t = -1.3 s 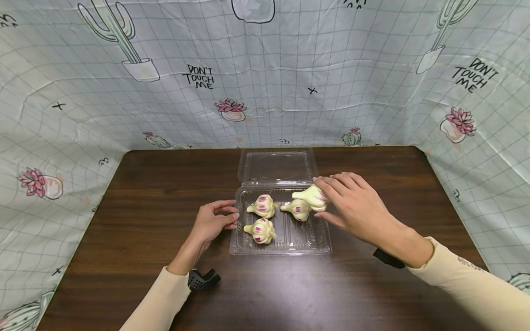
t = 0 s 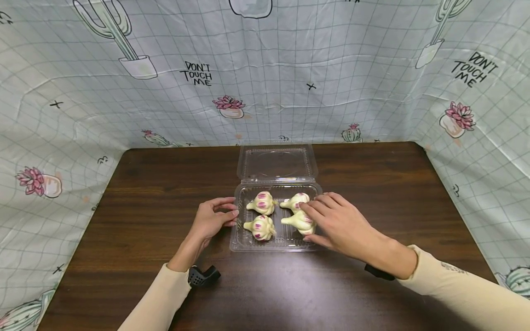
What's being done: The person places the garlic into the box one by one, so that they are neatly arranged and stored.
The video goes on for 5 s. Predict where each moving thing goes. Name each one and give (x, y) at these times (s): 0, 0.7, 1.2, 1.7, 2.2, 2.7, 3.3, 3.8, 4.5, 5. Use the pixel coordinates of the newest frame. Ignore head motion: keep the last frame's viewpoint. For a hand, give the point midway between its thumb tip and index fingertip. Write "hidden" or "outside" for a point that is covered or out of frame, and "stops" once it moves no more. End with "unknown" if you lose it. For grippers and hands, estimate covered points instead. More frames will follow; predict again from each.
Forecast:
right hand: (304, 220) (302, 221) (299, 223) (297, 223) (297, 224) (297, 224) (298, 225) (298, 225) (305, 216) (311, 200)

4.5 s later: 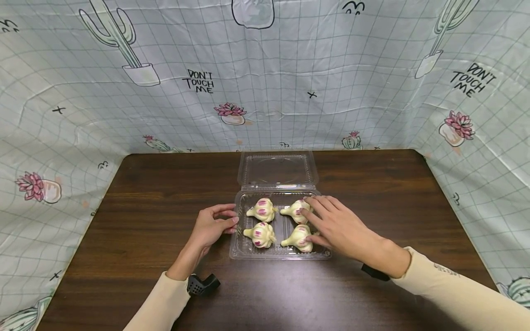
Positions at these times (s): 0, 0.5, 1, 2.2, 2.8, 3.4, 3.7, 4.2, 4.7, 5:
right hand: (305, 223) (312, 207) (318, 195) (329, 178) (326, 174) (319, 172) (316, 173) stops

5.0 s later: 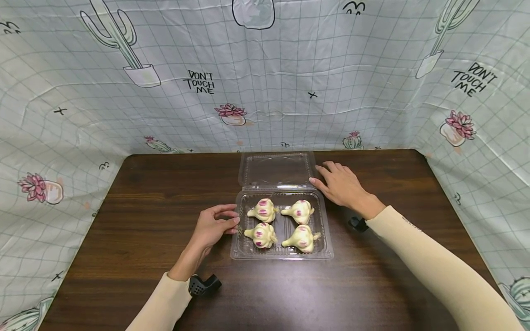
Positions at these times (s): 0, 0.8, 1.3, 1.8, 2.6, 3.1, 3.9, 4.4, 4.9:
right hand: (315, 173) (317, 173) (318, 173) (318, 172) (319, 175) (321, 179) (327, 191) (330, 198) (331, 197)

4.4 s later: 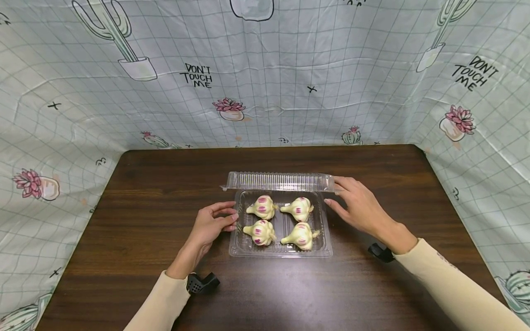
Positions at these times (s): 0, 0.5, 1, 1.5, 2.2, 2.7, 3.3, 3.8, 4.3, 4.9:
clear plastic clamshell box: (281, 214) (281, 217) (281, 218) (281, 220) (283, 217) (285, 211) (285, 204) stops
left hand: (238, 209) (234, 207) (234, 205) (235, 212) (240, 214) (242, 210) (243, 203) (243, 200) (243, 200) (243, 212)
right hand: (329, 193) (330, 193) (328, 198) (328, 201) (327, 196) (333, 196) (336, 212) (334, 218) (332, 225) (332, 225)

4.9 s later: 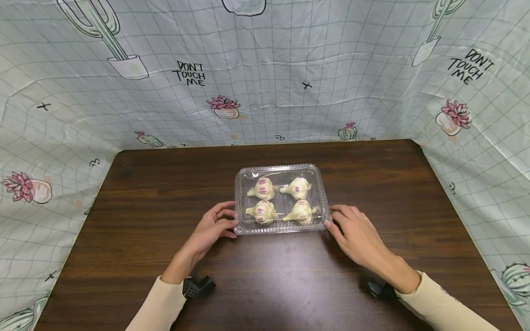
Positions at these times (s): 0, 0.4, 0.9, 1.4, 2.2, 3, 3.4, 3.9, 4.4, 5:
clear plastic clamshell box: (282, 199) (282, 199) (282, 199) (282, 199) (281, 194) (282, 189) stops
left hand: (239, 211) (243, 224) (244, 231) (243, 229) (243, 222) (244, 217) stops
right hand: (329, 223) (329, 222) (329, 221) (327, 225) (322, 220) (323, 216) stops

